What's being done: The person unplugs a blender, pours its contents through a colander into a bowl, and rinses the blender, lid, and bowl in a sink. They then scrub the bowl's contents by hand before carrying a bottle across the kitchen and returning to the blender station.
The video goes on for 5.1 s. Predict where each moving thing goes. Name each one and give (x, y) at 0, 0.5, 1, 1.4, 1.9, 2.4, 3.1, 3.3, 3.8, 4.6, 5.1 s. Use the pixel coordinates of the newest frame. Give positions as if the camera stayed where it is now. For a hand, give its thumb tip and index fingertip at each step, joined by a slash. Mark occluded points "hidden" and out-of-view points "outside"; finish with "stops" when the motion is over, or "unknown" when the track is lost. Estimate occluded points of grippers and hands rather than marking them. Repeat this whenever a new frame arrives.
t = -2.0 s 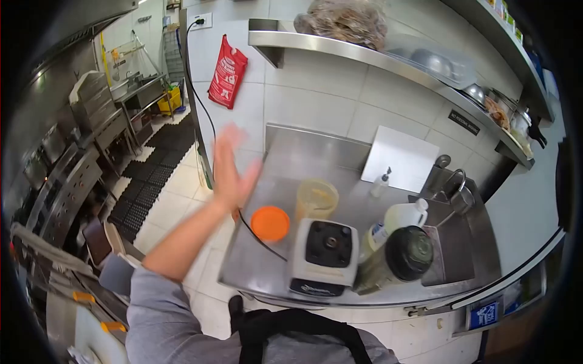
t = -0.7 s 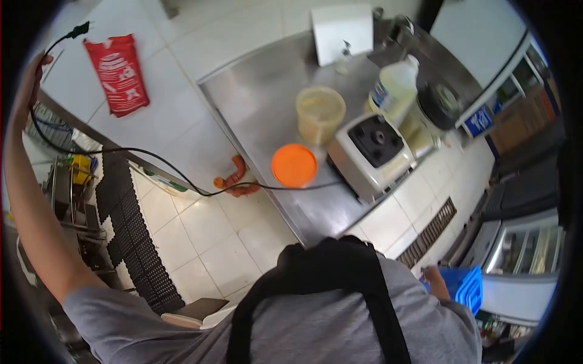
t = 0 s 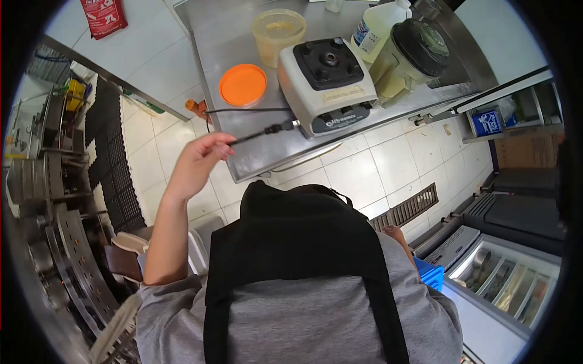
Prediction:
black power cord with plug: (281, 127) (352, 139) (341, 138) (327, 141) (320, 139) (315, 141) stops
left hand: (226, 145)/(234, 140) (326, 153)/(326, 149) (331, 164)/(328, 156) (330, 167)/(325, 159) (327, 166)/(321, 159) (319, 156)/(311, 148) (256, 303)/(251, 310) (272, 343)/(271, 349) outside outside (284, 336)/(280, 336)
right hand: (384, 226)/(384, 228) (400, 243)/(399, 246) (390, 258)/(390, 262) (390, 251)/(390, 255) (396, 248)/(396, 250) (398, 233)/(399, 235) (370, 141)/(375, 142) (346, 151)/(348, 149) (320, 227)/(318, 221) (271, 275)/(266, 271) (386, 187)/(388, 176)

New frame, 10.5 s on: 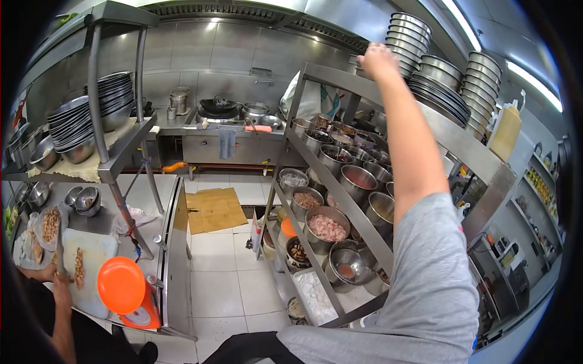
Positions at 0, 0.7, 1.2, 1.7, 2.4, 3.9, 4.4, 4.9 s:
perforated steel colander: hidden (321, 34) (303, 93) (279, 93) (260, 94) hidden (367, 262) (415, 349)
steel mixing bowl: hidden (366, 64) (382, 71) (387, 60) (383, 37) hidden hidden (467, 360)
stack of steel bowls: hidden (384, 80) (384, 80) (390, 77) (398, 75) (362, 69) hidden hidden
left hand: outside (253, 66)/(275, 78) (276, 91)/(287, 94) (255, 91)/(264, 93) (239, 94)/(247, 96) unknown
right hand: (362, 53)/(372, 49) (322, 12)/(330, 17) (360, 71)/(377, 73) (363, 47)/(378, 50) (362, 19)/(377, 21) unknown

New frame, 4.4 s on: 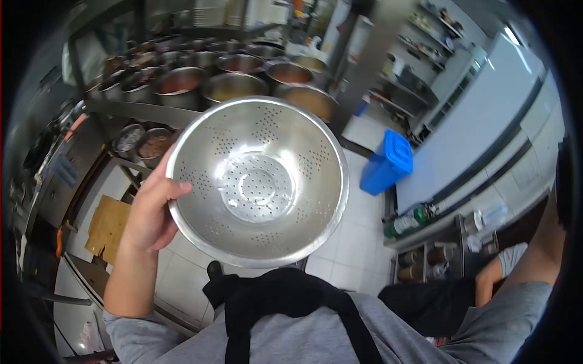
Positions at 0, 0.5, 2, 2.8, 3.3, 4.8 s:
perforated steel colander: (258, 182) (374, 194) (344, 104) (357, 79) (380, 72) (401, 71)
steel mixing bowl: hidden (429, 176) (384, 118) (415, 69) (421, 65) hidden
left hand: (183, 187)/(198, 143) (357, 203)/(359, 202) (338, 108)/(333, 111) (351, 78)/(348, 80) (376, 71)/(375, 71) (391, 65)/(389, 63)

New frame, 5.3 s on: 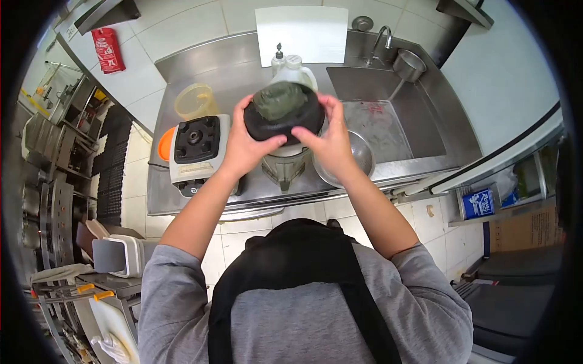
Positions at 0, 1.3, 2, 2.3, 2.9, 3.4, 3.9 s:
perforated steel colander: (353, 158) hidden (352, 153) (375, 123) (410, 119) (402, 120) hidden
clear blender jar: (285, 162) (300, 134) (468, 153) (471, 149) (452, 129) (441, 126) (427, 128)
black blender lid: (283, 112) (167, 199) (167, 199) (167, 199) hidden hidden hidden
left hand: (283, 140)/(253, 95) (172, 199)/(149, 198) (312, 145)/(308, 135) (321, 117)/(315, 110) (393, 124)/(385, 115) (386, 128)/(375, 117) unknown
right hand: (291, 130)/(318, 97) (337, 161)/(337, 173) (483, 174)/(484, 182) (484, 165)/(486, 174) (465, 138)/(471, 144) (451, 129)/(455, 132) (433, 132)/(441, 134)

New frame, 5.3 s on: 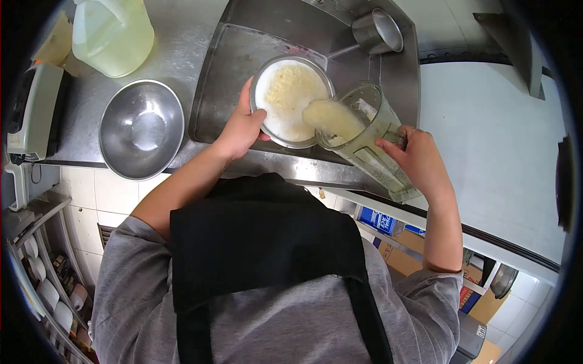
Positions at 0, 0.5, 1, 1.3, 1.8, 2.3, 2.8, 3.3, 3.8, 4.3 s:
perforated steel colander: (291, 102) (295, 104) (296, 103) (292, 102) (282, 102) (288, 95) (293, 95) (299, 99) (307, 102) (310, 104)
clear blender jar: (366, 138) (375, 126) (383, 98) (400, 122) (394, 117) (378, 80) (375, 86) (400, 96) (404, 106) (418, 91)
left hand: (266, 113)/(256, 78) (268, 115)/(257, 80) (267, 114)/(256, 79) (261, 115)/(250, 82) (254, 116)/(244, 83) (266, 103)/(255, 72) (273, 104)/(265, 69) (278, 105)/(268, 69) (286, 110)/(277, 73) (285, 113)/(276, 76)
right hand: (379, 143)/(401, 150) (365, 136)/(392, 135) (404, 136)/(430, 139) (406, 164)/(424, 173) (385, 136)/(409, 133) (330, 108)/(347, 97) (342, 112)/(344, 108) (347, 122)/(365, 112) (365, 120)/(359, 113) (375, 104)/(388, 86)

